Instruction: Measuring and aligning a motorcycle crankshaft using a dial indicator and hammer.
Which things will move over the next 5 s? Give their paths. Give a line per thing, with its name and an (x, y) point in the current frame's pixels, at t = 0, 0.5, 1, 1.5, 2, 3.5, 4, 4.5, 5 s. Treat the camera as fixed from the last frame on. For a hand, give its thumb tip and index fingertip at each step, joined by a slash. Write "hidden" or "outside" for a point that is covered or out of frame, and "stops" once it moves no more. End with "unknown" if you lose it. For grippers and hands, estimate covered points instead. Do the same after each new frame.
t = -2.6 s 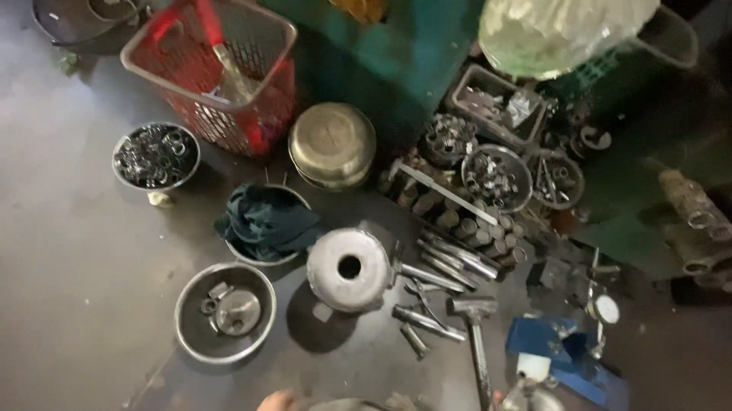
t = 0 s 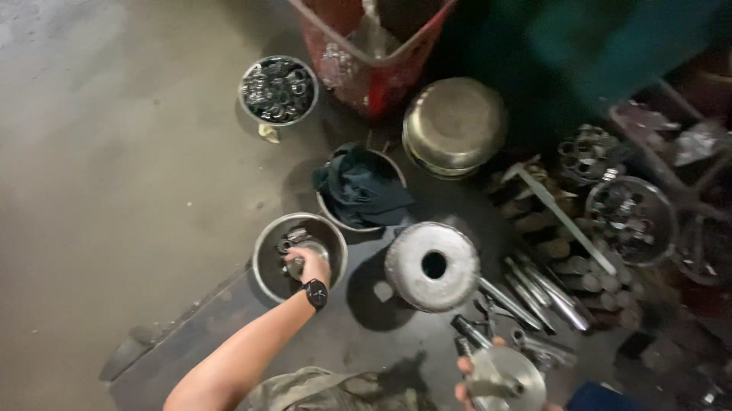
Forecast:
crankshaft half with short shaft: (304, 258) (329, 265) (444, 265) (434, 270) (443, 280) hidden hidden hidden hidden
crankshaft half with long shaft: hidden (514, 405) outside (502, 399) (472, 397) (432, 278) stops
left hand: (317, 271)/(307, 261) (321, 283)/(332, 269) (438, 275)/(449, 253) (415, 300)/(412, 256) (443, 314)/(431, 265) (426, 252)/(404, 265) (429, 260)/(428, 255) (424, 257)/(400, 272) (423, 257)/(399, 272)

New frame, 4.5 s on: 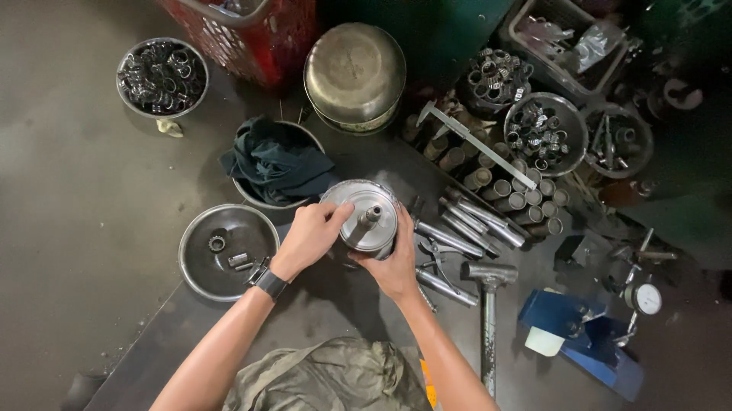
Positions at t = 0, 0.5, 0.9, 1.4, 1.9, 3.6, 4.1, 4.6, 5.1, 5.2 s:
crankshaft half with long shaft: (367, 221) (369, 222) (370, 219) (369, 221) (369, 220) (388, 320) (387, 317) (365, 235) (358, 201) (357, 200)
right hand: (353, 256)/(392, 203) (355, 256)/(394, 203) (356, 256)/(396, 203) (355, 256)/(394, 203) (357, 253)/(393, 203) (415, 297)/(417, 284) (419, 294)/(417, 281) (377, 228)/(401, 204) (378, 245)/(409, 206) (406, 258)/(422, 235)

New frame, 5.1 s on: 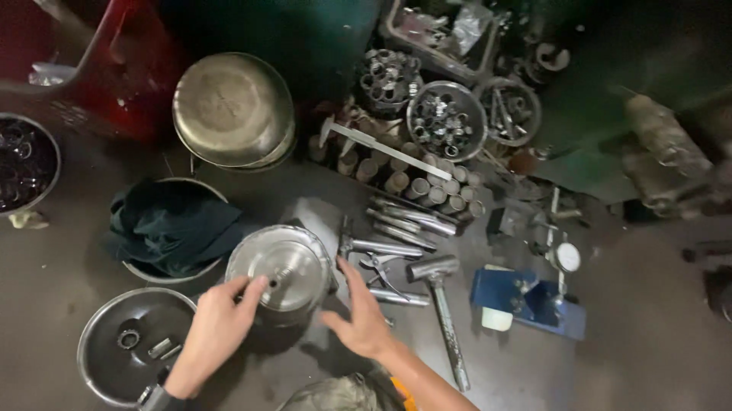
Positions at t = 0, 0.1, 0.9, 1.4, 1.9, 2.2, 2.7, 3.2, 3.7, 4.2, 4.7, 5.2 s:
crankshaft half with long shaft: (285, 275) (284, 273) (283, 277) (283, 276) (280, 279) (287, 281) (285, 282) (282, 283) (282, 289) (267, 322) (269, 315) (269, 311)
short steel punch: (395, 221) (395, 221) (391, 224) (383, 277) (365, 299) stops
long steel punch: hidden hidden hidden (401, 238) (381, 234) (389, 234) (459, 269) (300, 299) (302, 296) (307, 300) (307, 287) (310, 280)
left hand: (262, 281)/(252, 293) (261, 279)/(254, 290) (259, 282)/(251, 292) (261, 283)/(249, 299) (261, 285)/(251, 308) (266, 284)/(253, 304) (267, 285)/(252, 302) (262, 283)/(250, 299) (265, 289)/(252, 306) (311, 327)/(301, 280) (312, 312)/(311, 290) (318, 311)/(315, 285)
right hand: (321, 315)/(342, 261) (353, 312)/(364, 280) (400, 222)/(398, 210) (382, 286)/(377, 271) (391, 238)/(388, 231) (389, 239)/(393, 235) (459, 271)/(456, 257) (287, 314)/(297, 296) (285, 311)/(293, 295) (292, 331)/(294, 304) (438, 300)/(451, 284) (444, 320)/(454, 314)

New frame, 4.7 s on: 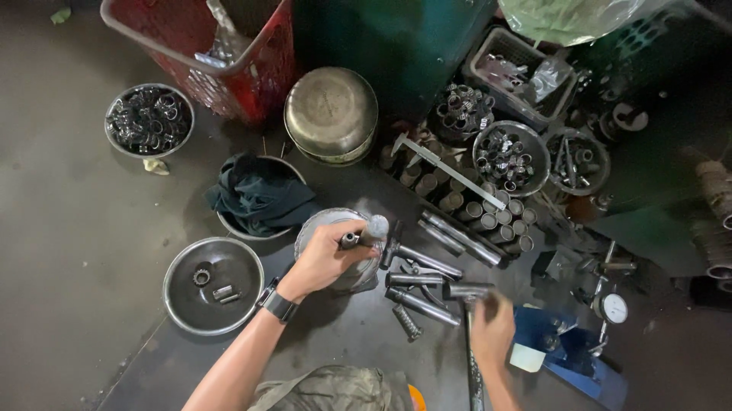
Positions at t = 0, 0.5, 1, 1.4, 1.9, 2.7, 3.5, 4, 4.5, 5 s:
large steel hammer: (472, 311) (481, 314) (459, 242) outside (473, 245) (499, 303) (523, 321) (536, 330) (505, 332) (430, 223)
long steel punch: (375, 229) (378, 226) (379, 227) (389, 235) (386, 219) (375, 231) (385, 236) (374, 221) (368, 226) (378, 233)
right hand: (477, 300)/(491, 289) (477, 332)/(488, 330) (476, 276)/(456, 299) (583, 303)/(558, 321) (480, 286)/(477, 316) (517, 332)/(482, 349) (519, 292)/(516, 304) (535, 355)/(523, 374) (519, 357)/(487, 365) (450, 266)/(449, 293)

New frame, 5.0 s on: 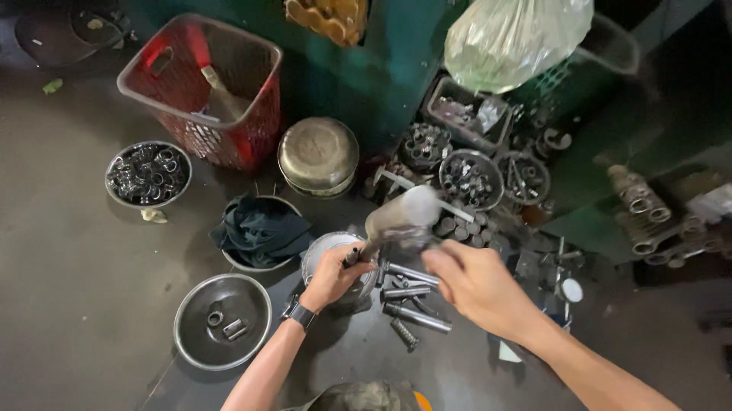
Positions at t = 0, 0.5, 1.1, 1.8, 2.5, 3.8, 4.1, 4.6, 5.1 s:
crankshaft half with short shaft: hidden hidden hidden hidden hidden (298, 275) (300, 283) (343, 259) (332, 252)
crankshaft half with long shaft: (341, 261) (334, 267) (338, 251) (363, 246) (363, 246) (278, 282) (272, 295) (304, 272) hidden
large steel hammer: (414, 229) (436, 268) (458, 307) (467, 294) (461, 291) stops
long steel punch: (371, 248) (378, 252) (364, 231) (413, 242) (430, 287) (416, 262) stops
left hand: (373, 266)/(372, 251) (371, 276)/(370, 258) (366, 259)/(367, 244) (436, 282)/(425, 265) (321, 219)/(319, 202) (223, 272)/(272, 244) (232, 280)/(280, 262) (271, 252)/(331, 284) (335, 285)/(303, 234)
right hand: (436, 254)/(438, 277) (460, 286)/(456, 296) (469, 331)/(465, 353) (466, 299)/(477, 283) (441, 296)/(440, 278) (394, 359)/(390, 353) (346, 314)/(341, 291) (330, 277)/(348, 251) (326, 250)/(340, 245)

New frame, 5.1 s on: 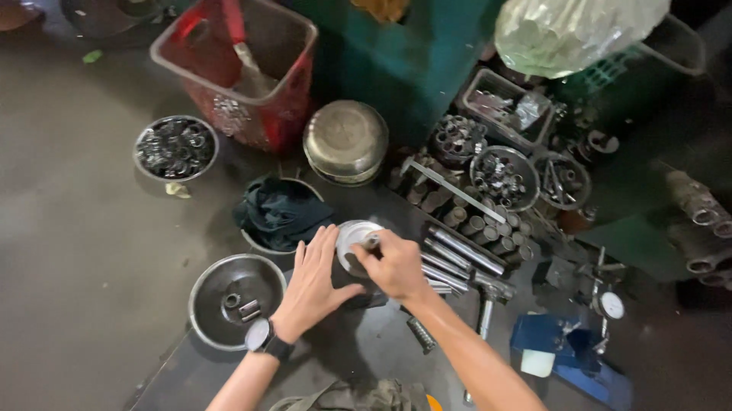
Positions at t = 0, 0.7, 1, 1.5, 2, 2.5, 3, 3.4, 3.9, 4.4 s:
crankshaft half with short shaft: (359, 248) (365, 263) stops
large steel hammer: (489, 305) (489, 305) (489, 305) (499, 308) (523, 342) (524, 353) (470, 248) (574, 242) (436, 273) (486, 301)
short steel punch: hidden (411, 295) (426, 298) (403, 260) (394, 224) (393, 237) (397, 250) (395, 246) (403, 248) (385, 238)
left hand: (361, 283)/(331, 227) (365, 288)/(346, 234) (408, 359)/(393, 316) (448, 295)/(456, 270) (414, 240)/(410, 228) (408, 254)/(406, 241) (402, 270)/(403, 253) (396, 268)/(396, 254) (395, 258)/(402, 239) (401, 259)/(398, 238)
right hand: (354, 246)/(369, 242) (422, 298)/(416, 289) (430, 312)/(435, 293) (486, 317)/(509, 315) (497, 342)/(499, 357) (534, 368)/(495, 351) (483, 270)/(473, 291) (531, 289)/(524, 308) (453, 287)/(463, 298) (481, 327)/(487, 321)

